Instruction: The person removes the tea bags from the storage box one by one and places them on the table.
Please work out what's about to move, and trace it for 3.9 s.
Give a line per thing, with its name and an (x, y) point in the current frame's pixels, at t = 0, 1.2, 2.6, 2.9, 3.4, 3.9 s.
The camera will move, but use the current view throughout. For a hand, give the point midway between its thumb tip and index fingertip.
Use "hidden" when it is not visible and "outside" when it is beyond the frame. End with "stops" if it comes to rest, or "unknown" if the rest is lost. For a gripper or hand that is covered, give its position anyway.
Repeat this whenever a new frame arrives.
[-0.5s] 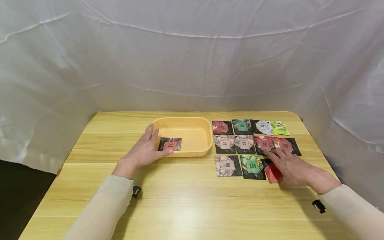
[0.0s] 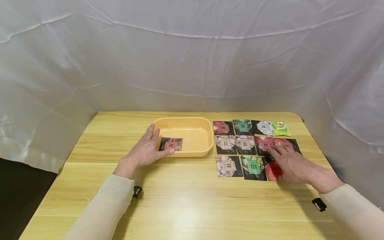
black and pinkish-red tea bag: (172, 144) (172, 144) (172, 141) (172, 143) (176, 142) (184, 141)
right hand: (271, 162) (176, 134) (173, 140) (175, 141) (179, 141) (186, 139)

